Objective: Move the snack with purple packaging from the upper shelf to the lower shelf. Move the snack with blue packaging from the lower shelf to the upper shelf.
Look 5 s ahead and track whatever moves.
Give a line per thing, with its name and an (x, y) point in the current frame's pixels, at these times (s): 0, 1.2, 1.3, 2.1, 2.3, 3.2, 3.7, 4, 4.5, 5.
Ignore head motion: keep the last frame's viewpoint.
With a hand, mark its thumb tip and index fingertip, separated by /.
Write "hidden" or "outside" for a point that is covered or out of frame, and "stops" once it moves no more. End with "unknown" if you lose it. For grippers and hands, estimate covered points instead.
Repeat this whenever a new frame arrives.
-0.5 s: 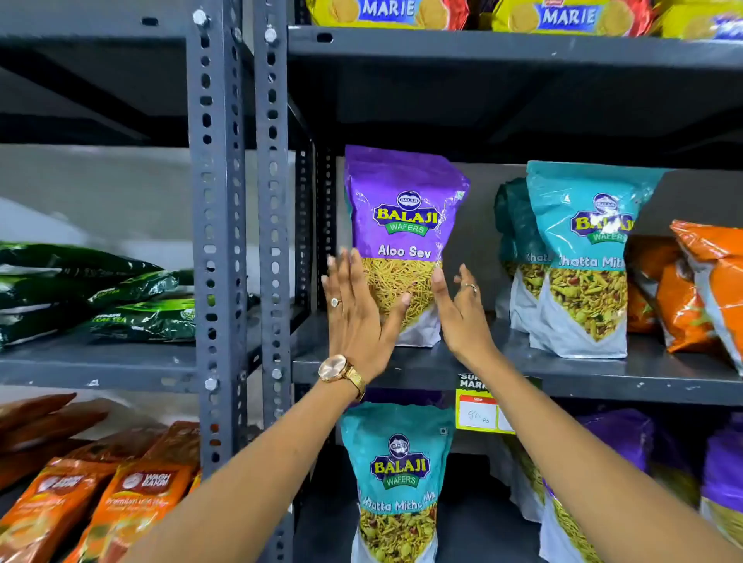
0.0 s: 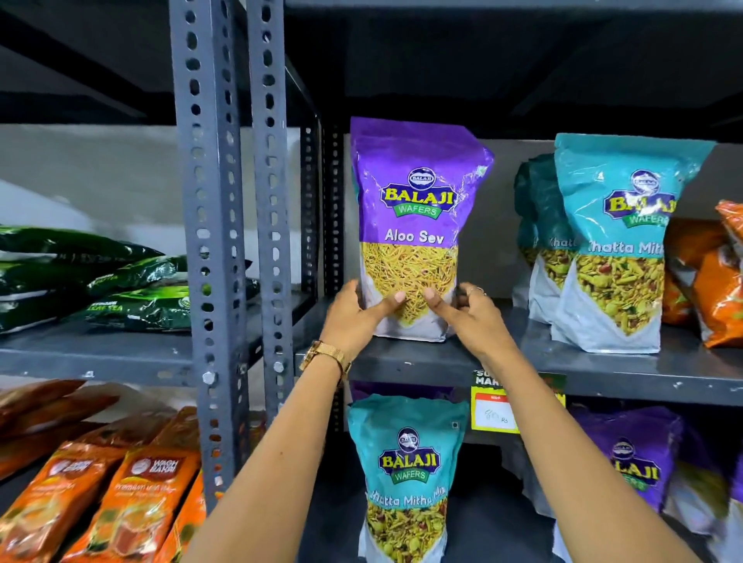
purple Balaji Aloo Sev packet: (413, 232) (580, 534) (575, 539) (519, 496) (513, 509) stops
teal Balaji Khatta Mitha Mix packet: (407, 482) (407, 482) (407, 482) (407, 482) (407, 482) (390, 511) (428, 523) (457, 334) (427, 230) (417, 233)
left hand: (404, 294)/(385, 283) outside outside (501, 556)/(470, 517) (456, 545)/(445, 529) outside/(353, 547) outside/(370, 540) (412, 484)/(386, 380) (403, 305)/(384, 257) (403, 289)/(374, 259)
right hand: (422, 290)/(436, 300) outside outside (510, 543)/(541, 527) outside/(517, 562) outside/(415, 540) outside (491, 450)/(511, 408) (445, 277)/(460, 276) (436, 264)/(446, 269)

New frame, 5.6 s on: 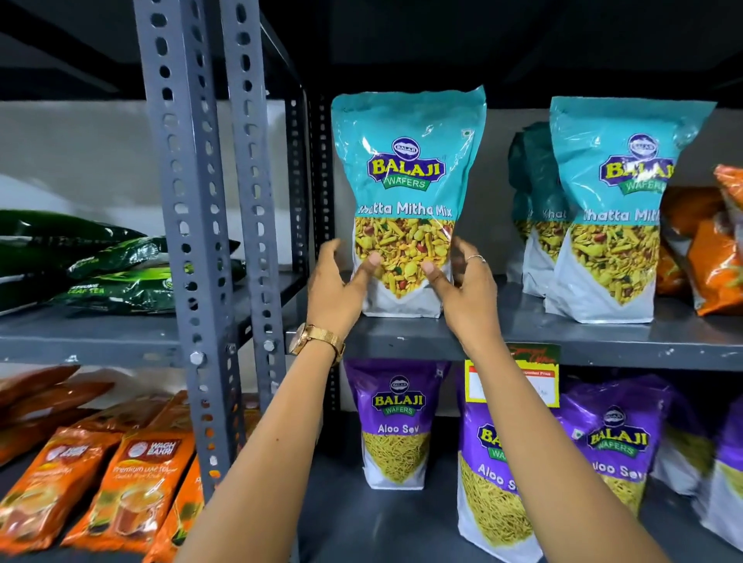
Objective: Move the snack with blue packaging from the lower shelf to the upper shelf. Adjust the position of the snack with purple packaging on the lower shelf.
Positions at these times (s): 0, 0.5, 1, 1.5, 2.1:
purple Balaji Aloo Sev packet: (493, 470) (493, 470) (509, 465) (423, 458) (411, 455)
teal Balaji Khatta Mitha Mix packet: (405, 203) (405, 226) stops
left hand: (379, 253)/(346, 237) (417, 421)/(406, 389) (491, 489)/(467, 458) (421, 492)/(390, 478) (408, 486)/(374, 476)
right hand: (419, 258)/(444, 240) (486, 412)/(490, 388) (506, 507)/(533, 498) (433, 510)/(446, 485) (416, 505)/(434, 478)

